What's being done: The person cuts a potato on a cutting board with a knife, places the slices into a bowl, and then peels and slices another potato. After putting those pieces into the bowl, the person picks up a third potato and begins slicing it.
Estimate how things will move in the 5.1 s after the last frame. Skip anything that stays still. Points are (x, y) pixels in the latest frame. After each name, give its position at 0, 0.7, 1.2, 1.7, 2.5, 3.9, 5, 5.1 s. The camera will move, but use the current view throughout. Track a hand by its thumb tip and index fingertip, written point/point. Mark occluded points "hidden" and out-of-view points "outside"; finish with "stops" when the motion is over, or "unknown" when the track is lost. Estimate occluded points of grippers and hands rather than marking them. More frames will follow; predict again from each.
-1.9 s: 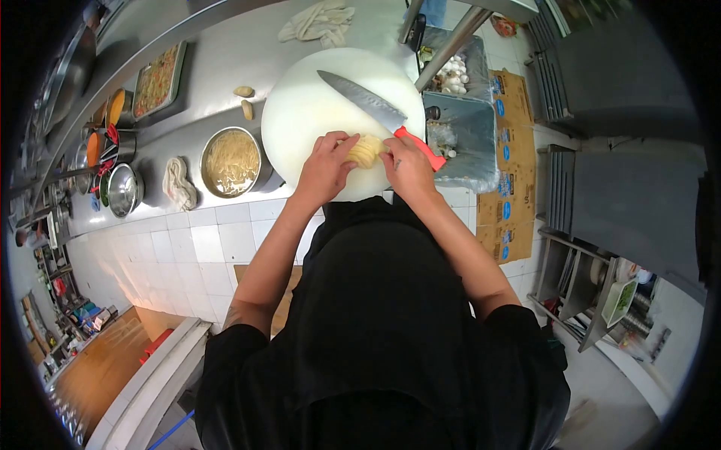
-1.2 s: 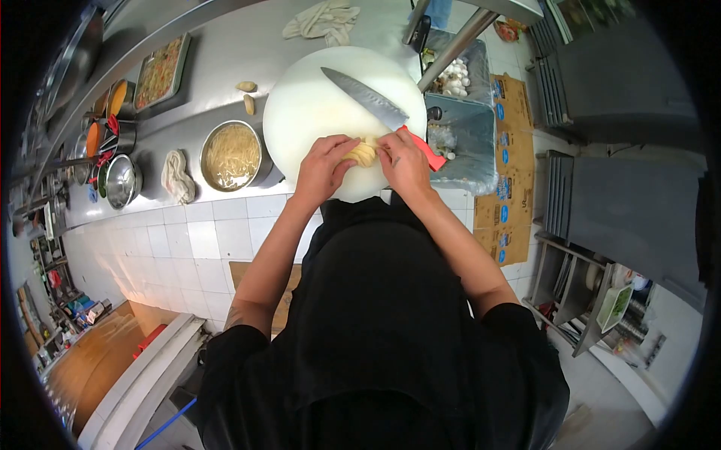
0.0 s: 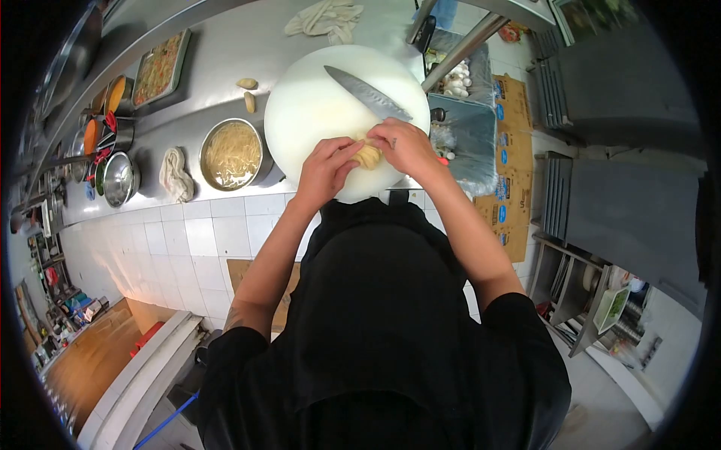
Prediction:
red-handled chef's knife: (389, 109) (389, 109) (387, 111) (406, 134) (408, 134) (408, 147) (397, 152) (388, 148)
left hand: (354, 165)/(361, 144) (353, 161)/(365, 136) (377, 167)/(379, 136) (378, 164)/(379, 134) (382, 157)/(377, 136) (372, 185)/(371, 145) (354, 158)/(368, 151) (356, 160)/(369, 152)
right hand: (376, 143)/(373, 140) (393, 148)/(388, 143) (413, 150)/(409, 128) (427, 172)/(428, 155) (430, 179)/(429, 161) (435, 182)/(442, 179) (441, 180)/(441, 175) (429, 173)/(428, 168)

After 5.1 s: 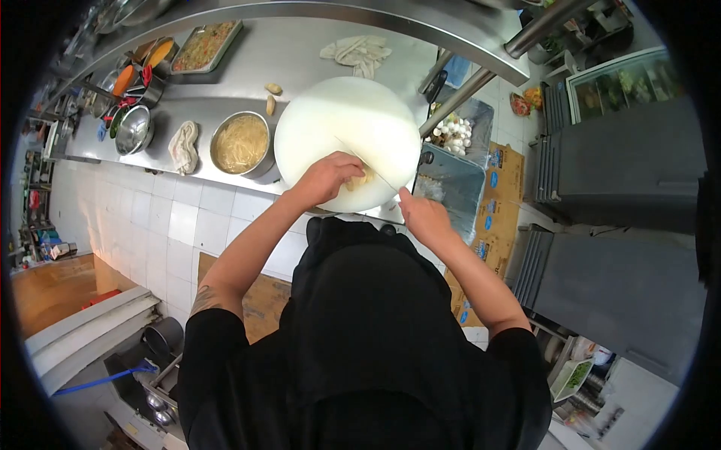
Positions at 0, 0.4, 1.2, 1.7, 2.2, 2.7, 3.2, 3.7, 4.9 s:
left hand: (346, 180)/(360, 174) (346, 178)/(359, 174) (347, 178)/(357, 175) (348, 179)/(358, 176) (347, 180)/(357, 177) (345, 180)/(359, 176) (342, 179)/(358, 176) (331, 149)/(338, 132) unknown
right hand: (408, 205)/(408, 201) (406, 208)/(410, 203) (395, 206)/(401, 202) (396, 208)/(402, 203) (391, 205)/(398, 200) (390, 207)/(397, 201) (391, 205)/(399, 201) (389, 204)/(396, 196) (386, 198)/(394, 189)

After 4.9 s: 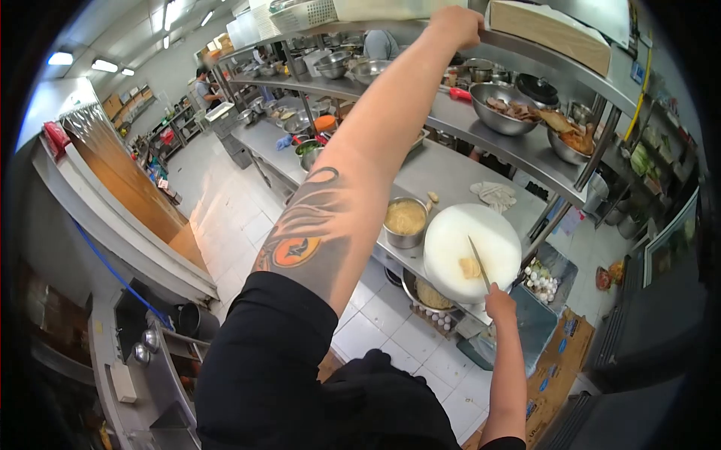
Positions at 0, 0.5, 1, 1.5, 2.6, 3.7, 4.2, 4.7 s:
left hand: (470, 37)/(477, 28) (480, 29)/(479, 25) (477, 32)/(472, 20) (471, 31)/(466, 23) (465, 31)/(463, 24) (458, 28)/(451, 21) (472, 31)/(452, 26) (474, 33)/(465, 28)

